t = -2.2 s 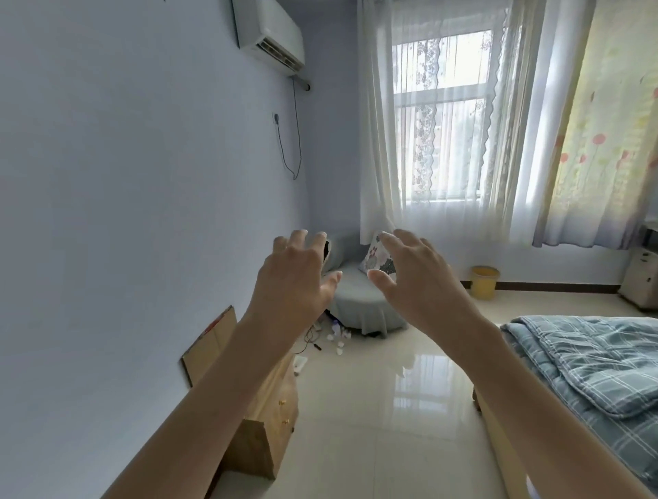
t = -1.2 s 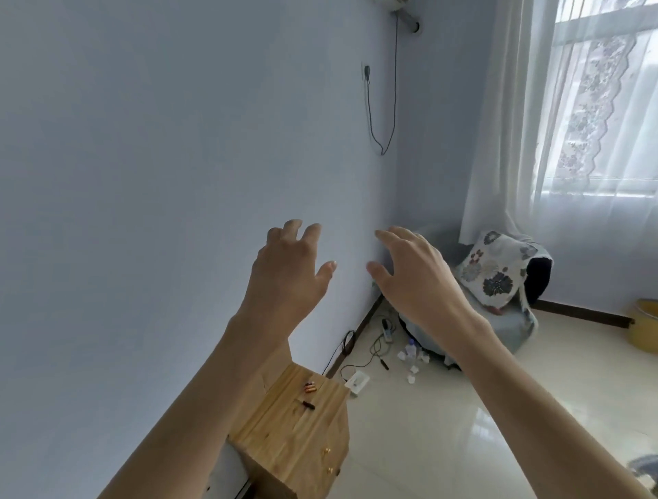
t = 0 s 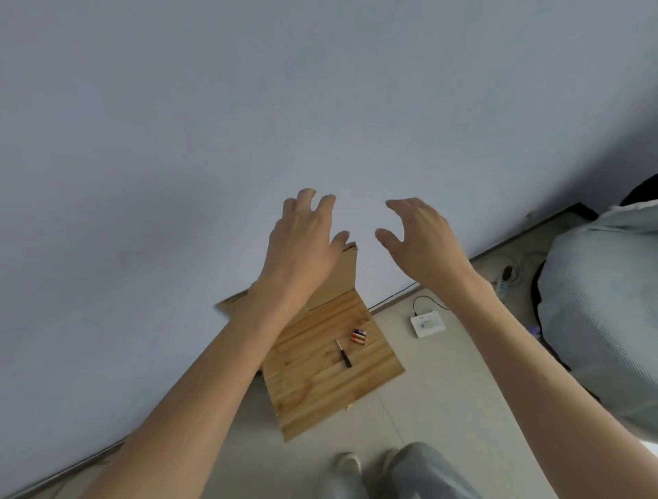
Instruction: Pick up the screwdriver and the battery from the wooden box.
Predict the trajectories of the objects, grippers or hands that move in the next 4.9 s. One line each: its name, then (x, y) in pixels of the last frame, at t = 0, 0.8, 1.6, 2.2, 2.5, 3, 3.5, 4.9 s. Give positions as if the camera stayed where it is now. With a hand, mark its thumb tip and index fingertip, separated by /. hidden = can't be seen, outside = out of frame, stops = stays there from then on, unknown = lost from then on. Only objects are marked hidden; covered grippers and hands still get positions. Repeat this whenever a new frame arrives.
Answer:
small black-handled screwdriver: (343, 355) (343, 355) (343, 352) (339, 352) (336, 352) (332, 352) (330, 353) (463, 277)
bunch of orange and blue batteries: (358, 336) (358, 336) (359, 333) (358, 335) (356, 336) (356, 336) (356, 336) (548, 287)
left hand: (344, 228)/(328, 193) (346, 344)/(331, 329) (351, 351)/(340, 352) (343, 353)/(341, 352) (340, 353)/(337, 351) (336, 355)/(334, 352) (334, 355)/(332, 353) (462, 282)/(458, 275)
right hand: (383, 226)/(394, 207) (370, 330)/(369, 316) (354, 340)/(362, 323) (354, 345)/(363, 333) (354, 347)/(363, 336) (353, 345)/(358, 334) (353, 339)/(357, 338) (540, 287)/(527, 294)

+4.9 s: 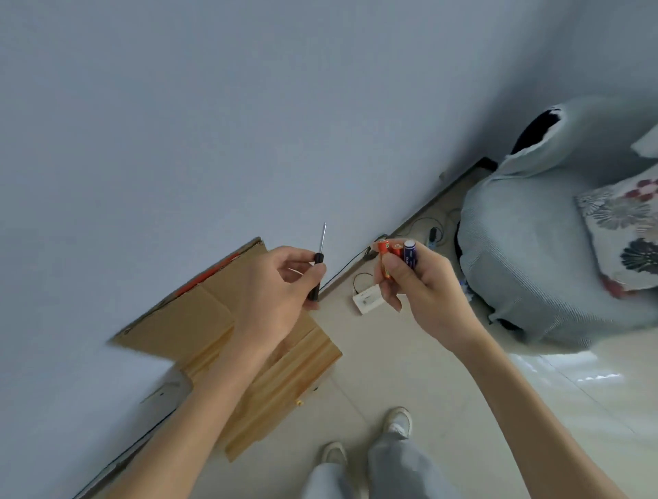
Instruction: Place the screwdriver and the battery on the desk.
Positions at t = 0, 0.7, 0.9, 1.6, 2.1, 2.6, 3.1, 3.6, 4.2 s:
small black-handled screwdriver: (319, 260) outside outside hidden hidden hidden hidden hidden hidden
bunch of orange and blue batteries: (397, 253) outside outside hidden hidden hidden hidden hidden hidden
left hand: (321, 266)/(318, 259) outside outside unknown
right hand: (391, 254)/(381, 264) outside outside unknown

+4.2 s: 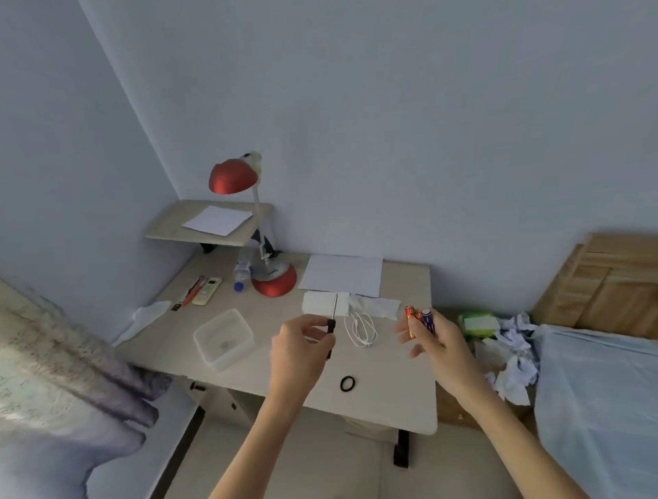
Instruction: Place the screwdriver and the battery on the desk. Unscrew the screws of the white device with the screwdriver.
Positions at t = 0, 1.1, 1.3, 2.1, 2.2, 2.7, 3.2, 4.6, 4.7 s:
small black-handled screwdriver: (331, 325) (338, 346) (339, 346) (338, 347) (338, 348) (338, 345) (336, 332) (339, 348) (339, 350)
bunch of orange and blue batteries: (419, 319) (392, 331) (393, 333) (391, 338) (391, 338) (391, 337) (390, 331) stops
left hand: (328, 335)/(331, 322) (338, 354)/(339, 348) (338, 354)/(339, 348) (339, 355)/(336, 349) (339, 355)/(336, 349) (339, 355)/(334, 348) (324, 327)/(313, 307) (295, 363)/(302, 344) (296, 365)/(303, 345)
right hand: (413, 317)/(404, 324) (391, 332)/(394, 336) (391, 335)/(394, 336) (390, 342)/(394, 333) (390, 342)/(395, 331) (388, 343)/(396, 326) (387, 320)/(397, 306) (335, 359)/(345, 355) (338, 360)/(344, 357)

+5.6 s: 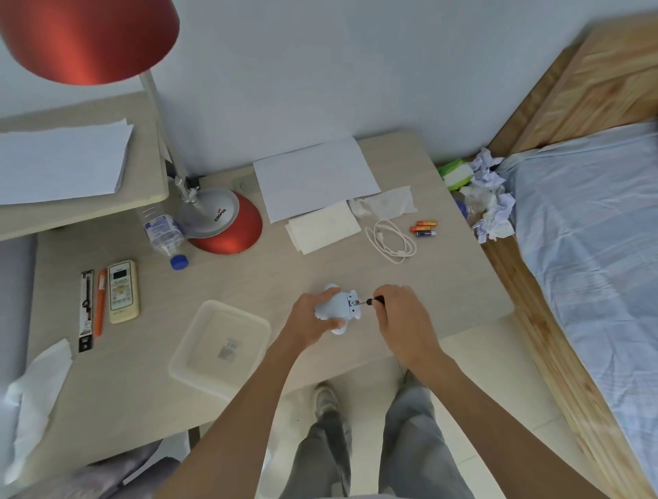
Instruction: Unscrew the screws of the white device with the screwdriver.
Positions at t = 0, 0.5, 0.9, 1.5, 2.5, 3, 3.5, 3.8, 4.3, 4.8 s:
right hand: (381, 299)/(379, 306) (378, 295)/(377, 297) (375, 297)/(375, 298) (377, 297)/(379, 299) (374, 293)/(382, 296) (375, 298)/(379, 296) (374, 298)/(375, 294) stops

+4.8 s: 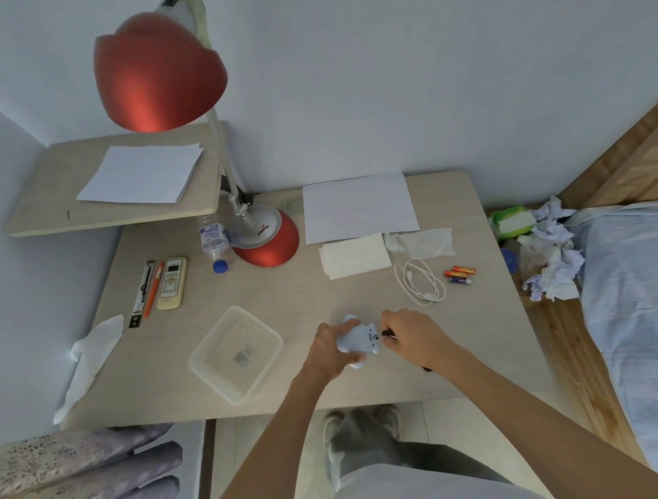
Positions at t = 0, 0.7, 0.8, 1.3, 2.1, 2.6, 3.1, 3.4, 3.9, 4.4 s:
small black-handled screwdriver: (387, 332) (387, 335) (387, 336) (388, 336) (391, 334) (397, 331) (400, 313) (396, 311) stops
right hand: (387, 332)/(392, 328) (388, 337)/(387, 326) (391, 335)/(388, 328) (391, 336)/(387, 327) (391, 334)/(394, 332) (395, 331)/(398, 333) (400, 317)/(401, 319) (395, 314)/(397, 320) (397, 316)/(399, 312) (358, 362)/(351, 332)

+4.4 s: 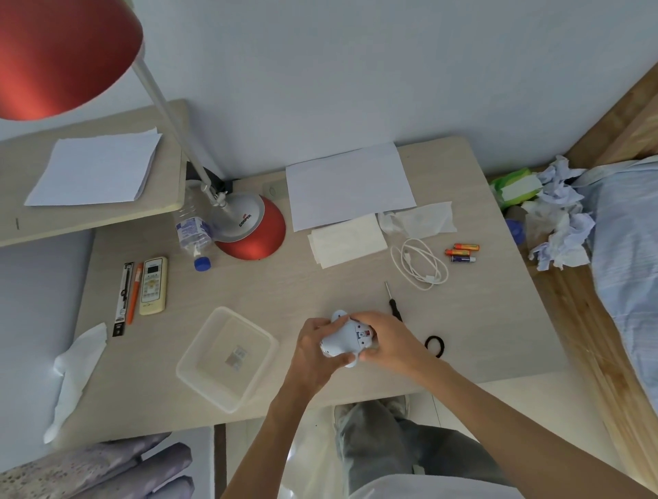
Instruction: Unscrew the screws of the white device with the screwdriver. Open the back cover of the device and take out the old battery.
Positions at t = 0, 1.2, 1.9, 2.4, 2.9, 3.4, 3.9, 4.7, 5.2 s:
bluish-white battery cover: (340, 341) (349, 341) (349, 343) (345, 333) (305, 294) (300, 294) stops
left hand: (355, 358)/(344, 318) (345, 357)/(365, 329) (345, 356)/(366, 327) (337, 361)/(359, 331) (299, 320)/(315, 285) (299, 311)/(307, 284) (332, 352)/(346, 326) (338, 360)/(356, 324) (340, 363)/(359, 326)

